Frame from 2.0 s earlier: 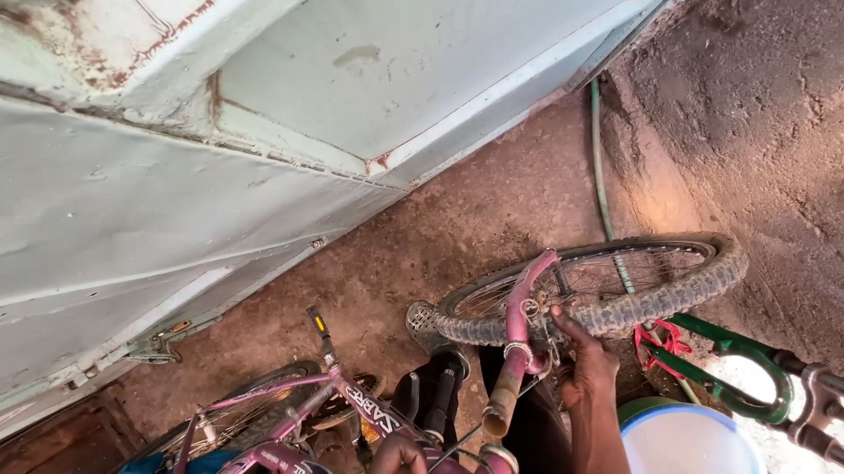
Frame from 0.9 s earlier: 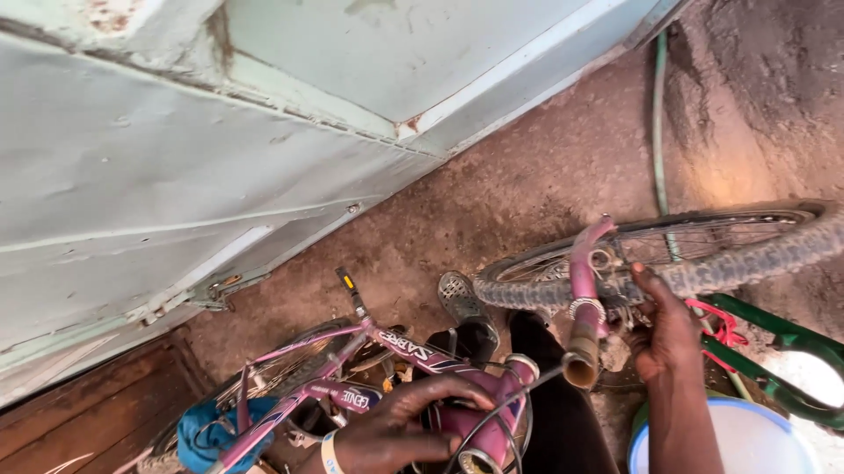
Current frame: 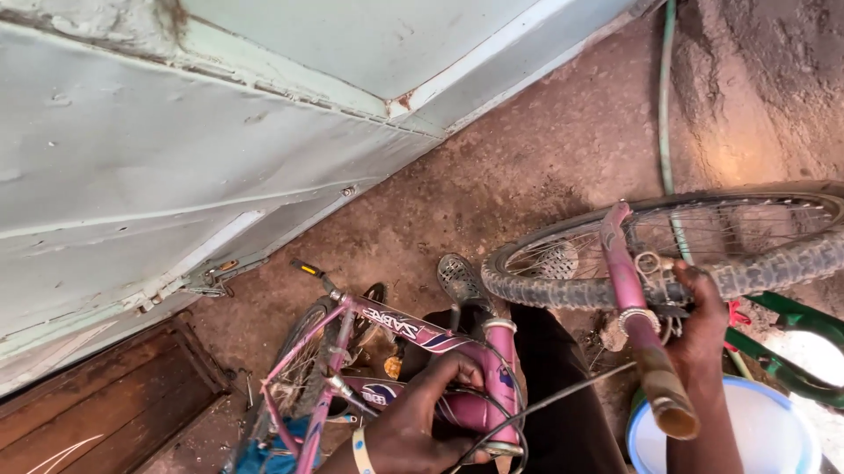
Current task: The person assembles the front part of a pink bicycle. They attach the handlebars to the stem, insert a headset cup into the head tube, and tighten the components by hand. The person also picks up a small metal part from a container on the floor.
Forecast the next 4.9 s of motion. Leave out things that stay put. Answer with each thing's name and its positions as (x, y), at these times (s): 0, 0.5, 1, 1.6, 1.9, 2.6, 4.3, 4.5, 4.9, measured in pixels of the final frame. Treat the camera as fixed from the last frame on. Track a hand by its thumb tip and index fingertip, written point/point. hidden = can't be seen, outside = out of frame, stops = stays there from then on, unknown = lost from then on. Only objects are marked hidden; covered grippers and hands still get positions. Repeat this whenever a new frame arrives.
pink bicycle frame: (369, 375) (375, 350) (353, 341) (334, 329) (323, 327) (298, 320) (314, 363) (294, 357) (284, 344)
front wheel with pink fork: (657, 257) (675, 254) (667, 253) (655, 246) (650, 229) (629, 224) (596, 233) (609, 238) (612, 251)
left hand: (478, 438)/(480, 389) (468, 397)/(448, 359) (428, 359)/(402, 345) (432, 355)/(373, 320) (425, 356)/(367, 314) (398, 308)/(363, 287) (417, 415)/(422, 398) (400, 399)/(413, 375) (373, 413)/(398, 372)
right hand: (683, 271)/(677, 267) (708, 270)/(697, 266) (672, 274)/(661, 280) (655, 257)/(637, 253) (638, 237)/(672, 270) (627, 219)/(657, 246) (544, 253)/(572, 280) (564, 273)/(563, 309) (559, 286)/(554, 316)

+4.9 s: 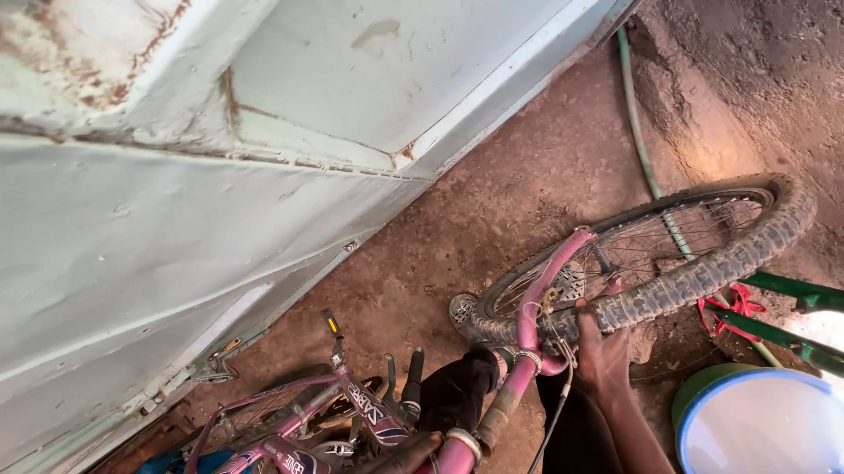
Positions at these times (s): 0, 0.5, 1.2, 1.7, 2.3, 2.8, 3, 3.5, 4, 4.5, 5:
pink bicycle frame: (316, 428) (312, 424) (333, 413) (335, 415) (319, 427) (281, 434) (278, 427) (262, 421) (261, 428) (268, 426) (262, 400)
front wheel with pink fork: (633, 270) (627, 266) (635, 257) (640, 257) (596, 260) (577, 278) (575, 283) (569, 250) (571, 285) (532, 270) (521, 236)
left hand: outside/(442, 436) outside/(442, 433) (449, 455)/(458, 402) (461, 401)/(472, 434) (443, 434)/(452, 421) (433, 433)/(447, 388) (442, 418)/(462, 372) (453, 440)/(454, 357) (448, 410)/(454, 362) (449, 407)/(447, 362) (421, 332)/(424, 301)
right hand: (588, 313)/(589, 345) (575, 315)/(582, 343) (573, 307)/(575, 341) (567, 312)/(575, 329) (574, 319)/(529, 322) (551, 321)/(541, 307) (553, 322)/(538, 331) (556, 316)/(548, 301) (553, 323)/(543, 315) (513, 304)/(525, 313) (478, 255)/(515, 274)

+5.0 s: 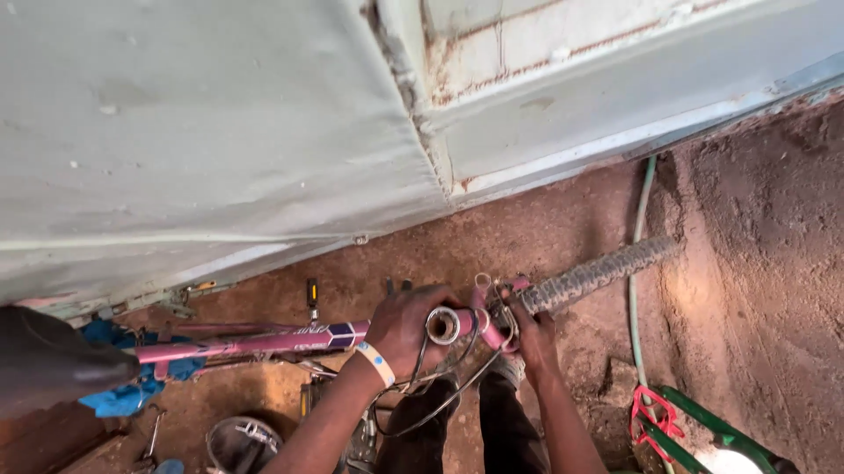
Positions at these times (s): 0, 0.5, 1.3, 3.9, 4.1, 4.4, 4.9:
pink bicycle frame: (290, 342) (286, 348) (276, 323) (297, 322) stops
front wheel with pink fork: (567, 290) (581, 294) (570, 238) (546, 328) stops
handlebar with stem: (363, 441) (363, 441) (363, 441) outside outside (435, 427) (350, 431)
left hand: (445, 337)/(457, 312) (448, 358)/(458, 320) (436, 287)/(443, 258) outside outside outside/(453, 465) (396, 433)/(405, 428)
right hand: (503, 292)/(518, 320) (518, 308)/(546, 322) (522, 250)/(535, 262) outside unknown

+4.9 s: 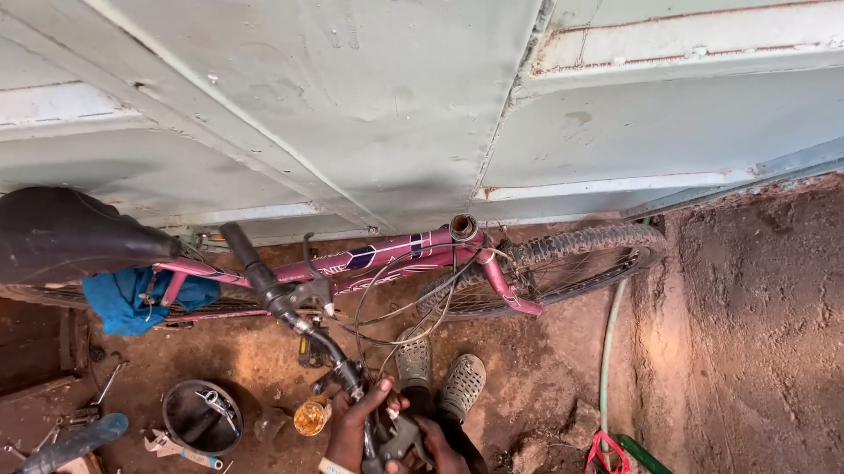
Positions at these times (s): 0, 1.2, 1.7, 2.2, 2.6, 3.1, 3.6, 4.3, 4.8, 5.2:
pink bicycle frame: (323, 270) (323, 270) (317, 269) (302, 304) (306, 314) (306, 316) (309, 316) (298, 302) (300, 287) (303, 274)
handlebar with stem: (346, 371) hidden (647, 392) (697, 364) (672, 310) (544, 237) (499, 250) (483, 236) stops

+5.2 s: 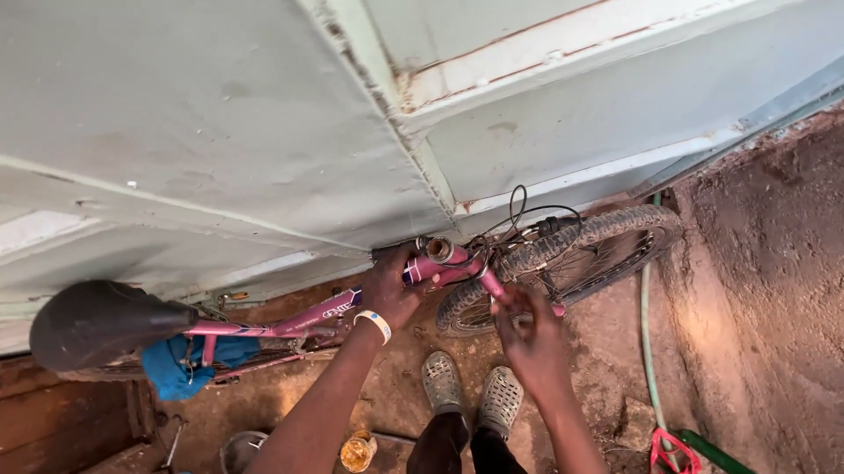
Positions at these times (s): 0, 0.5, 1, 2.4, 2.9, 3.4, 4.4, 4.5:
pink bicycle frame: (310, 320) (323, 326) (336, 360) (357, 313) (365, 290) stops
front wheel with pink fork: (561, 267) (540, 267) (547, 279) (592, 255) stops
left hand: (440, 277)/(422, 255) (429, 290)/(418, 269) (437, 355)/(428, 321) (418, 307)/(404, 261) (413, 406)/(484, 394) outside outside outside
right hand: (494, 311)/(503, 294) (577, 256)/(544, 269) (567, 280)/(553, 283) (483, 388)/(484, 379) outside/(462, 411) outside outside outside

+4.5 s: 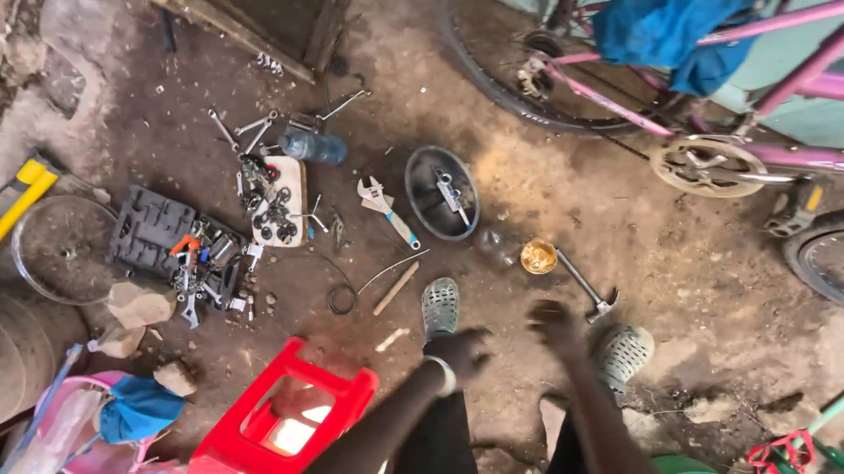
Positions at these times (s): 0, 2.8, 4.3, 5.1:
left hand: (487, 356)/(487, 337) (577, 346)/(578, 349) (441, 278)/(440, 277) (444, 264)/(444, 264)
right hand: (537, 329)/(529, 318) (562, 345)/(581, 335) (441, 196)/(443, 177) (445, 177)/(442, 170)

